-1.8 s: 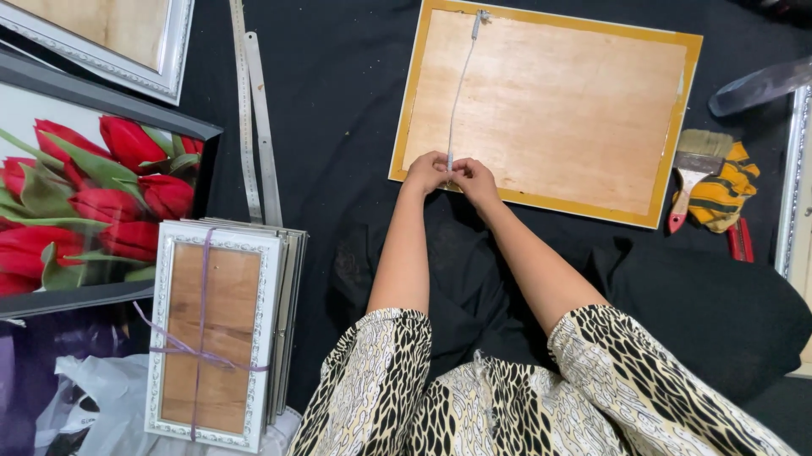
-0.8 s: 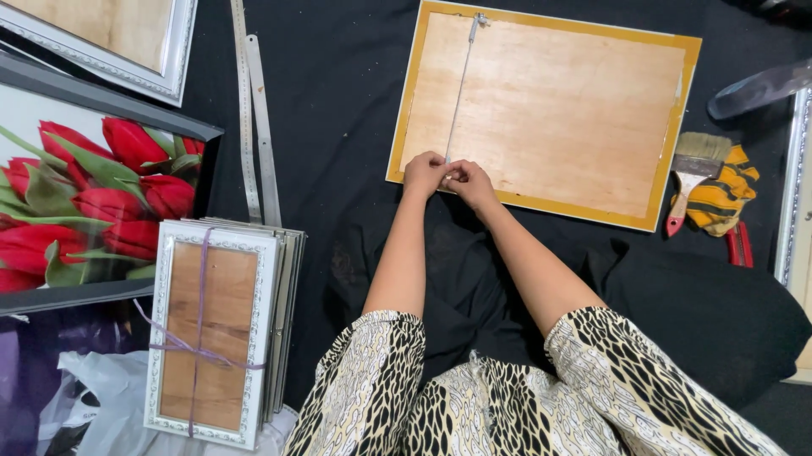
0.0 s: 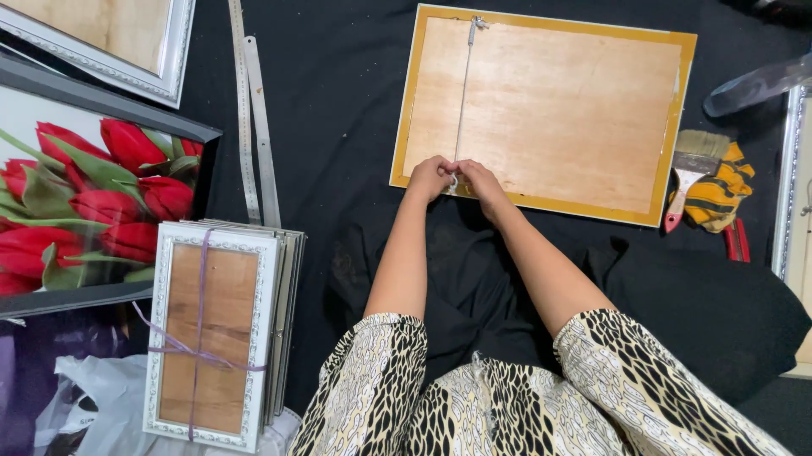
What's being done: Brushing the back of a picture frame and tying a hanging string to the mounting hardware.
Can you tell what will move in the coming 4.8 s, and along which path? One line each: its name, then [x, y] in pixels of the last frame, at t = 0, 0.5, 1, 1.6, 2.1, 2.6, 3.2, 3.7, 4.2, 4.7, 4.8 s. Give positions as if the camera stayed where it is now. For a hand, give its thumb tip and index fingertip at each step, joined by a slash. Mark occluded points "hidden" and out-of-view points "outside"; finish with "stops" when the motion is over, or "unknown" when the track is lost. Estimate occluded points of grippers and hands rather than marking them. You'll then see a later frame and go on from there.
left hand: [453, 182]/[454, 170] [449, 185]/[450, 174] [440, 162]/[446, 160] [449, 163]/[443, 159] [451, 169]/[452, 167] stops
right hand: [459, 163]/[450, 167] [454, 171]/[451, 165] [445, 182]/[444, 166] [452, 178]/[456, 165] [467, 164]/[477, 156] [453, 175]/[450, 159] [448, 177]/[448, 172] [463, 163]/[460, 170] [457, 168]/[453, 161] [455, 179]/[449, 165] [453, 182]/[450, 167]

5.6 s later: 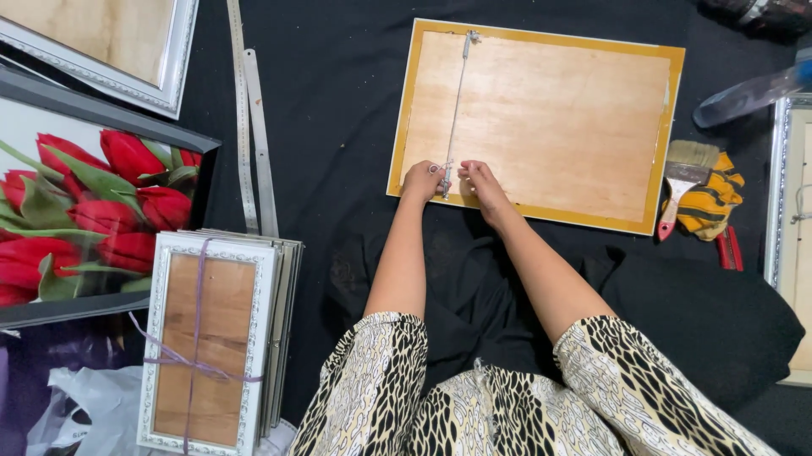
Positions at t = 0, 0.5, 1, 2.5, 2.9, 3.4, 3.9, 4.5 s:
left hand: [448, 171]/[443, 172] [447, 174]/[446, 176] [446, 173]/[445, 175] [448, 175]/[449, 175] [453, 187]/[454, 176] [446, 177]/[443, 169] [450, 171]/[452, 174] [453, 173]/[450, 171]
right hand: [471, 162]/[463, 162] [452, 179]/[444, 163] [459, 173]/[455, 177] [458, 177]/[455, 177] [465, 169]/[458, 166] [458, 180]/[450, 170] [455, 184]/[452, 176] [478, 159]/[461, 157]

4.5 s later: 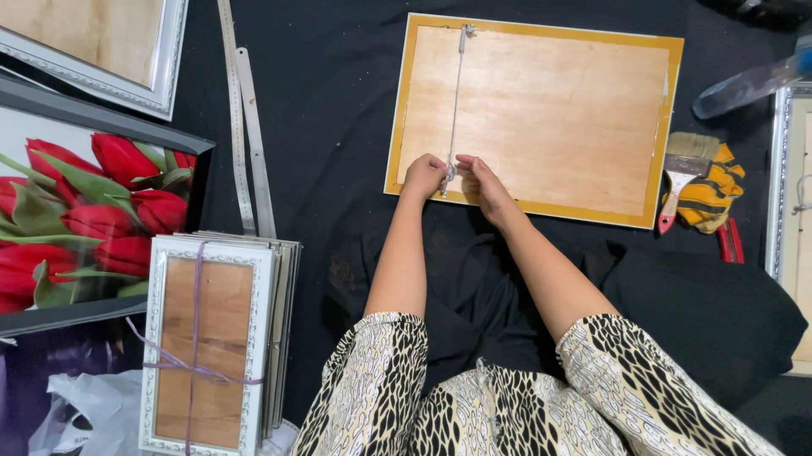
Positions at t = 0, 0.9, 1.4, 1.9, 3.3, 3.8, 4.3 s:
left hand: [449, 171]/[446, 169] [450, 172]/[453, 174] [455, 166]/[453, 169] [457, 176]/[450, 170] [430, 146]/[430, 155] [454, 183]/[450, 173] [451, 175]/[449, 170]
right hand: [474, 157]/[457, 155] [458, 185]/[454, 159] [458, 176]/[456, 176] [464, 167]/[459, 159] [453, 183]/[449, 169] [459, 182]/[459, 154] [464, 180]/[466, 155]

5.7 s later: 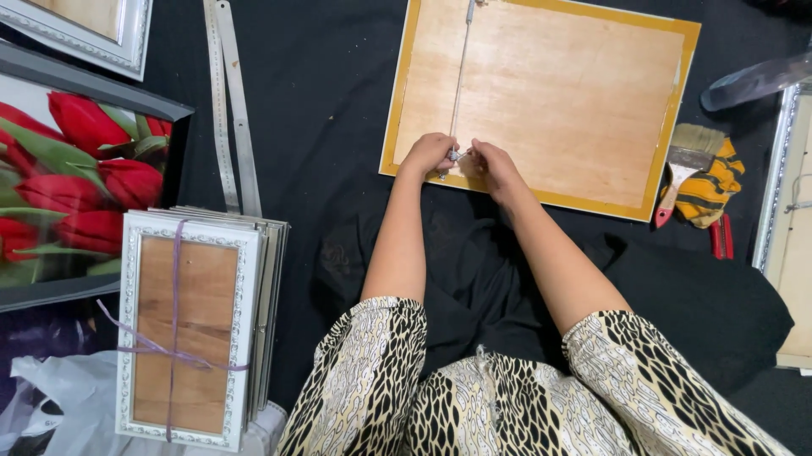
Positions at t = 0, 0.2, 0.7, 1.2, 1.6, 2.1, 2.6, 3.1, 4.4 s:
left hand: [453, 143]/[458, 146] [458, 161]/[459, 150] [449, 151]/[451, 147] [452, 148]/[454, 152] [451, 151]/[452, 155] [456, 165]/[451, 147] [454, 145]/[451, 143] [445, 127]/[443, 125] [449, 150]/[443, 145]
right hand: [474, 140]/[473, 153] [491, 114]/[487, 128] [456, 144]/[460, 142] [461, 166]/[448, 146] [451, 165]/[457, 161] [475, 138]/[470, 140] [461, 148]/[454, 147] [450, 154]/[449, 154] [455, 170]/[447, 146]

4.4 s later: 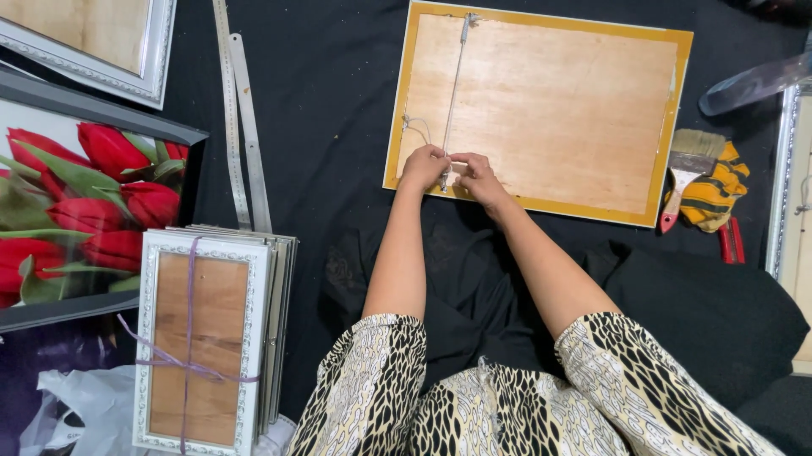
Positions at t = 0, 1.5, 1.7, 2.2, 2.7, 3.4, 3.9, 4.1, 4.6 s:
left hand: [449, 162]/[444, 158] [455, 164]/[453, 164] [450, 163]/[447, 158] [453, 164]/[455, 164] [461, 180]/[458, 169] [460, 171]/[455, 163] [451, 162]/[437, 156] [448, 166]/[450, 163] [448, 163]/[449, 164]
right hand: [456, 181]/[448, 159] [466, 134]/[467, 118] [460, 165]/[456, 153] [461, 160]/[456, 152] [468, 155]/[466, 156] [468, 123]/[466, 120] [456, 163]/[453, 153] [454, 169]/[446, 153] [448, 175]/[448, 170]

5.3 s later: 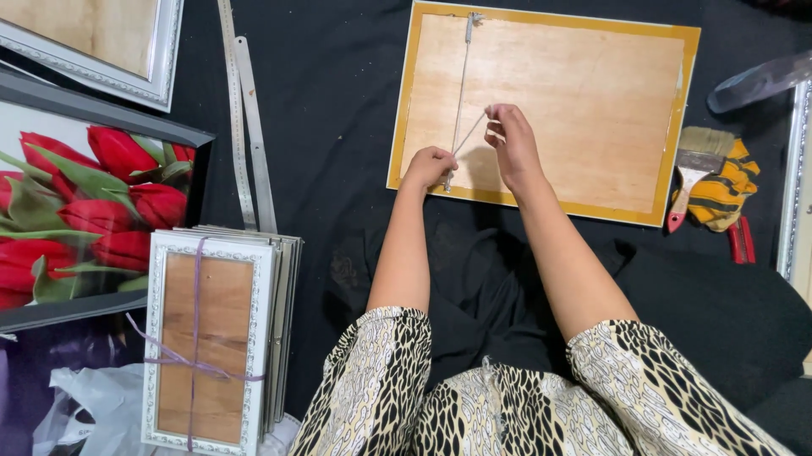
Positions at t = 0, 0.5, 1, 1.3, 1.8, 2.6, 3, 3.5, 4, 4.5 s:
white hanging string: [454, 139] [452, 137] [452, 134] [452, 137] [453, 130] [380, 114] [370, 123] [362, 111] [382, 39] [346, 77]
left hand: [455, 163]/[452, 161] [454, 157]/[446, 156] [458, 157]/[459, 159] [455, 161]/[455, 164] [454, 127]/[460, 124] [374, 111]/[376, 94] [364, 114]/[356, 99] [368, 111]/[361, 99] [379, 46]/[382, 25] [426, 135]/[392, 109]
right hand: [499, 106]/[490, 110] [462, 156]/[458, 151] [453, 169]/[452, 165] [480, 159]/[479, 162] [460, 168]/[457, 157] [478, 217]/[487, 222] [491, 140]/[479, 151] [476, 203]/[483, 189] [481, 201]/[488, 168] [480, 190]/[489, 171]

